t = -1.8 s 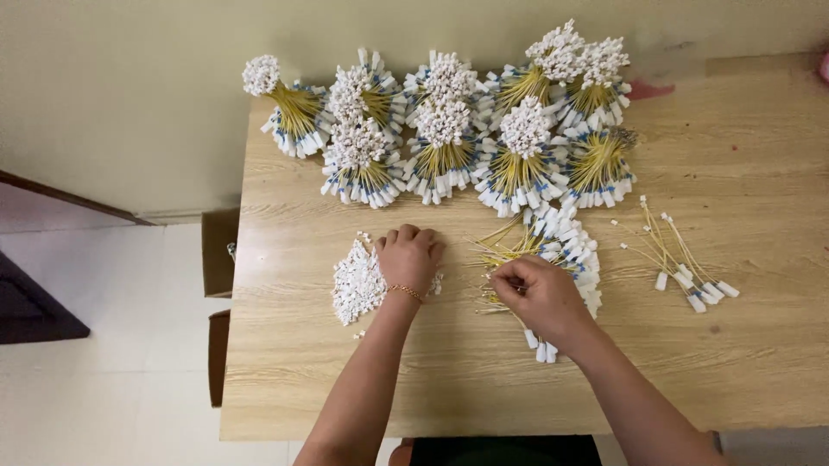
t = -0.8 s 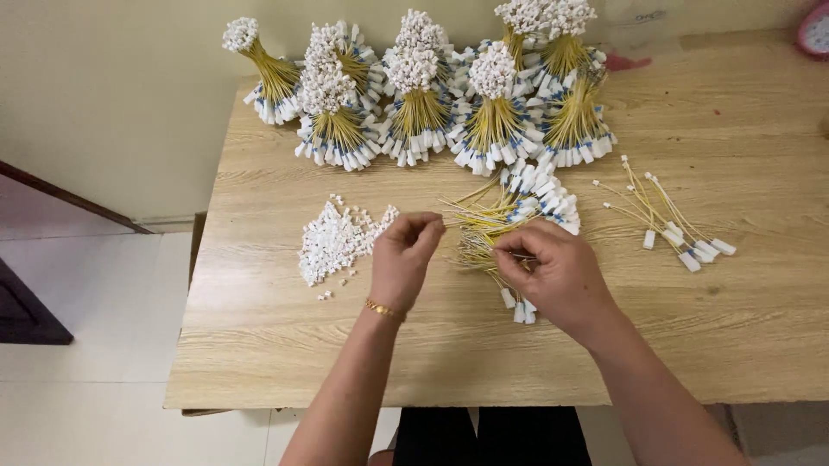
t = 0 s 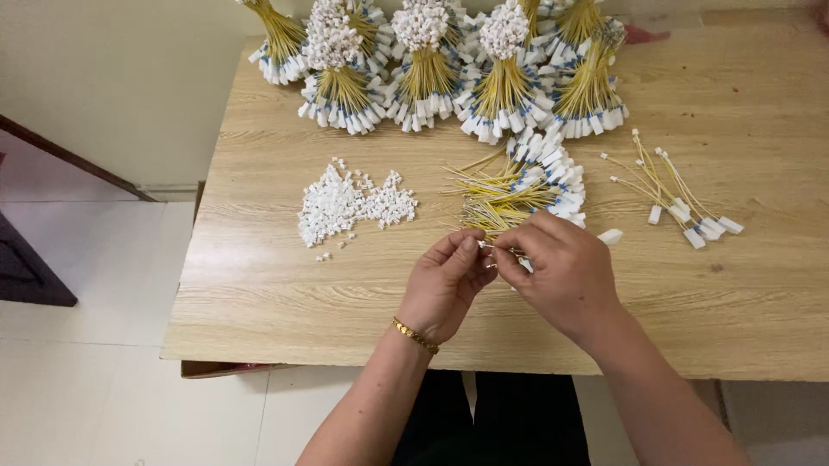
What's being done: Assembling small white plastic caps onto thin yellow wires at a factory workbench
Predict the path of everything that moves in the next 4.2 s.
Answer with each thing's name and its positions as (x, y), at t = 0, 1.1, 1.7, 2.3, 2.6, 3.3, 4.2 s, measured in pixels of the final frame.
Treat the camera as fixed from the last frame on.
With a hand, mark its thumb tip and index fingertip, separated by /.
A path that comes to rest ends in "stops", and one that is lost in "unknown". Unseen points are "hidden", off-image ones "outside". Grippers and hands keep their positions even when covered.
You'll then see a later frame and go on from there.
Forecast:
yellow wire with white connector: (521, 255) (561, 249) (532, 259) (536, 262) (525, 260) hidden (678, 209)
small white plastic cap: (482, 243) (488, 251) (489, 248) (493, 254) (494, 253) (610, 179) (615, 181)
left hand: (472, 242)/(481, 236) (476, 246)/(484, 240) (475, 245)/(483, 239) (479, 250)/(487, 243) (484, 250)/(490, 243) (421, 205)/(415, 200) (444, 218)/(445, 211)
right hand: (502, 243)/(501, 249) (501, 248)/(501, 256) (506, 251)/(506, 253) (507, 250)/(516, 259) (504, 251)/(512, 260) (601, 204)/(603, 195) (522, 226)/(523, 209)

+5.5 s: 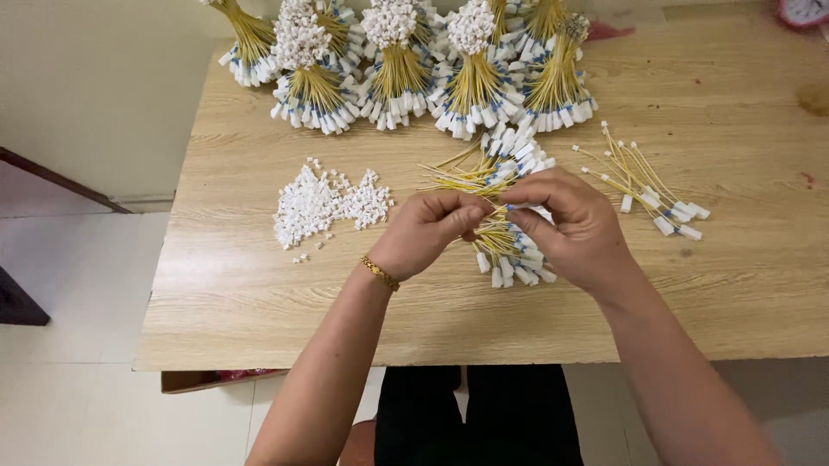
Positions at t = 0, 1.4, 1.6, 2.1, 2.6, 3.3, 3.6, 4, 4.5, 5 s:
yellow wire with white connector: (496, 208) (492, 213) (493, 214) (504, 220) (502, 224) (506, 228) (506, 228) (502, 230) stops
left hand: (480, 210)/(490, 210) (462, 222)/(463, 217) (461, 221)/(463, 218) (449, 211)/(452, 210) (450, 217)/(457, 209) (458, 226)/(467, 211) (456, 228)/(461, 218) stops
right hand: (508, 212)/(508, 194) (472, 220)/(467, 211) (475, 217)/(471, 209) (479, 222)/(480, 216) (476, 223)/(480, 222) (480, 229)/(483, 224) (477, 227)/(479, 222) (476, 230)/(478, 227) stops

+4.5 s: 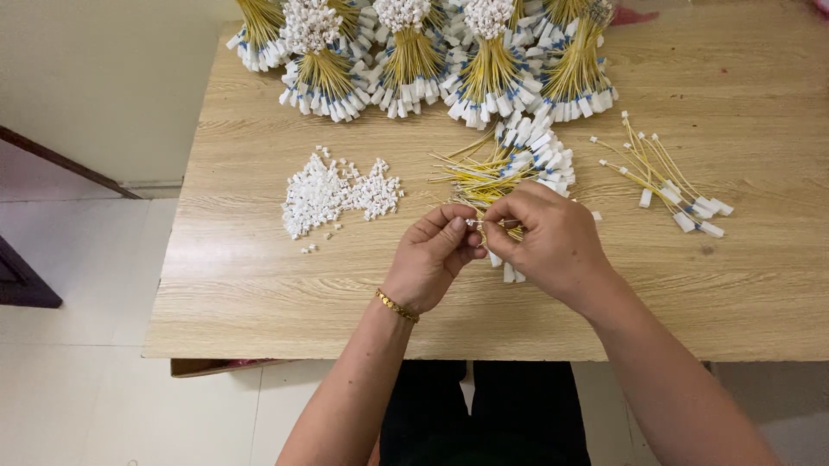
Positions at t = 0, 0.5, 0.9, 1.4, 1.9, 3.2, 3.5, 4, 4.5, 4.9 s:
yellow wire with white connector: (512, 225) (516, 228) (520, 232) (518, 224) (517, 231) (548, 170) (638, 165) (659, 188) stops
small white plastic cap: (470, 223) (471, 224) (475, 226) (472, 218) (467, 214) (514, 182) (611, 157) stops
left hand: (462, 221)/(472, 214) (462, 221)/(472, 214) (464, 224)/(474, 218) (462, 219)/(471, 210) (455, 215)/(464, 206) (459, 208)/(457, 188) (480, 230)/(476, 221) (482, 227)/(483, 218) (518, 224)/(511, 190) (502, 229)/(508, 226)
right hand: (485, 224)/(490, 223) (488, 222)/(493, 225) (492, 226)/(495, 227) (489, 220)/(483, 218) (484, 229)/(482, 227) (529, 192)/(530, 188) (616, 166)/(623, 165) (553, 220)/(551, 212) (538, 220)/(534, 207) (537, 228)/(528, 201)

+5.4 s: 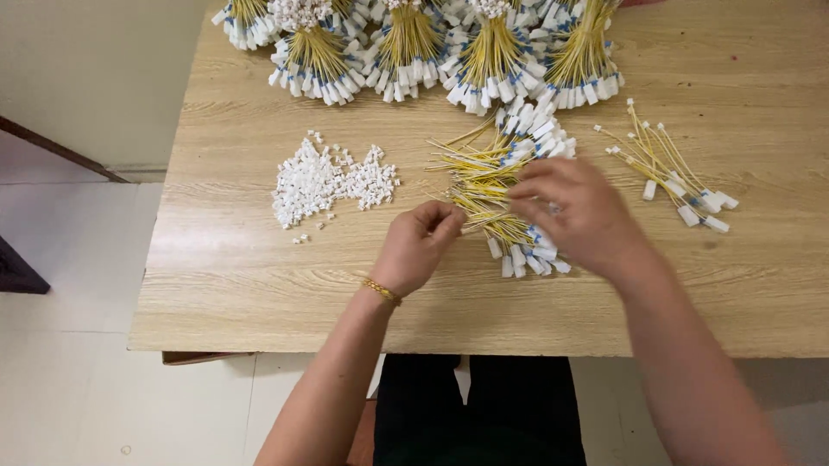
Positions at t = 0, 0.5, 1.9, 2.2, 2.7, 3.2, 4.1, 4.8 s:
yellow wire with white connector: (490, 220) (478, 210) (502, 212) (507, 211) (511, 217) (507, 220) (509, 221) (554, 209)
small white plastic cap: hidden hidden (465, 213) (469, 213) (478, 216) (471, 216) (476, 216) (496, 200)
left hand: (461, 220)/(463, 220) (465, 212)/(463, 213) (461, 213)/(464, 202) (465, 215)/(469, 203) (473, 216)/(476, 205) (467, 214)/(472, 206) (470, 215)/(474, 207) (483, 210)/(485, 195)
right hand: (516, 201)/(511, 194) (490, 198)/(488, 199) (482, 215)/(482, 210) (483, 212)/(485, 210) (486, 214)/(487, 213) (488, 218)/(478, 214) (490, 210)/(493, 215) (510, 200)/(512, 202)

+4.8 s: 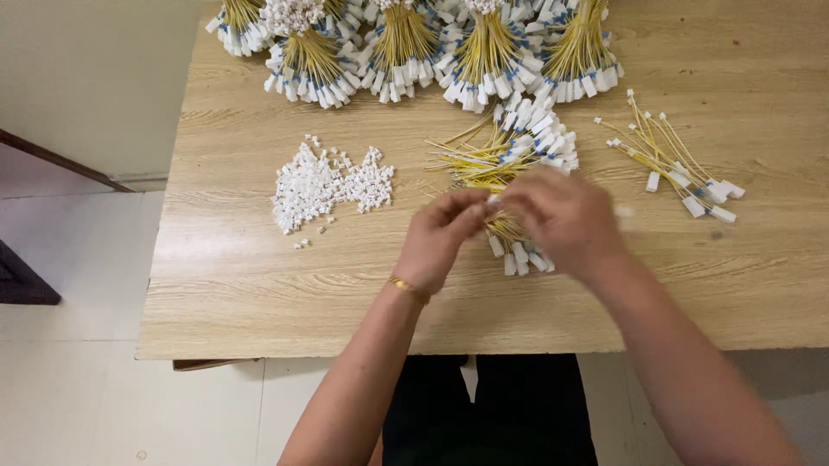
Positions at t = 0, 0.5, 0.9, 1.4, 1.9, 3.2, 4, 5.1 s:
yellow wire with white connector: (551, 207) (674, 170) hidden hidden hidden hidden hidden hidden
yellow wire with white connector: hidden hidden (508, 205) (516, 206) (503, 222) (530, 224) (528, 230) (531, 234)
small white plastic cap: hidden hidden hidden hidden hidden (467, 212) (484, 220) (484, 222)
left hand: (481, 210)/(482, 195) (500, 219)/(492, 212) (500, 218)/(496, 210) (468, 220)/(471, 216) (489, 233)/(488, 229) (459, 209)/(468, 201) (472, 219)/(483, 214) (473, 221)/(483, 215)
right hand: (507, 200)/(509, 201) (577, 179)/(569, 170) (522, 201)/(518, 193) (569, 194)/(562, 192) (502, 227)/(495, 227) (505, 223)/(500, 214) (503, 224)/(504, 224) (504, 220)/(507, 228)

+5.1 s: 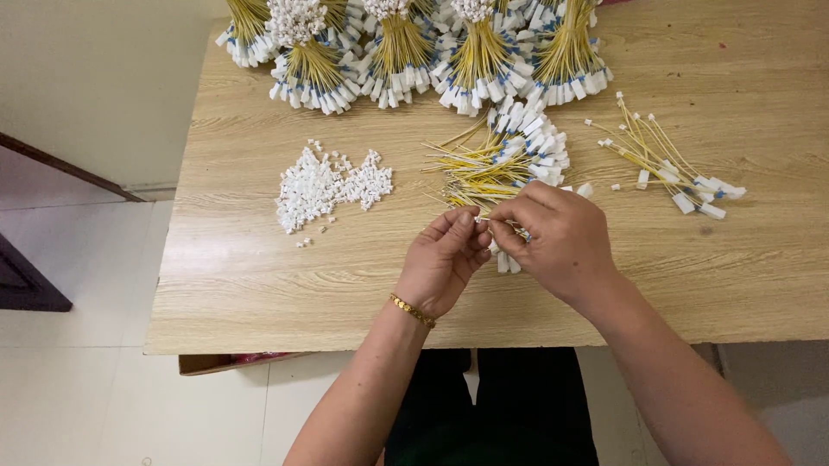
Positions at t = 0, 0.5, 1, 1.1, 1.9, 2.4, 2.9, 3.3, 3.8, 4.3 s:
yellow wire with white connector: (518, 224) (515, 225) (503, 229) (508, 225) (515, 227) (516, 229) (614, 178) (652, 176) hidden hidden
yellow wire with white connector: hidden hidden hidden hidden hidden hidden hidden hidden (492, 203) (501, 230)
left hand: (467, 217)/(477, 212) (468, 218)/(475, 217) (453, 214)/(461, 213) (455, 215)/(462, 213) (461, 219)/(470, 216) (468, 220)/(474, 217) (448, 212)/(448, 195) (461, 225)/(461, 218) (465, 216)/(464, 204) (475, 235)/(482, 236)
right hand: (494, 214)/(496, 220) (487, 218)/(485, 218) (478, 229)/(480, 229) (482, 224)/(484, 223) (487, 220)/(494, 226) (490, 220)/(497, 226) (567, 175)/(571, 171) (552, 193)/(555, 183) (513, 213)/(514, 204) (524, 225)/(518, 208)

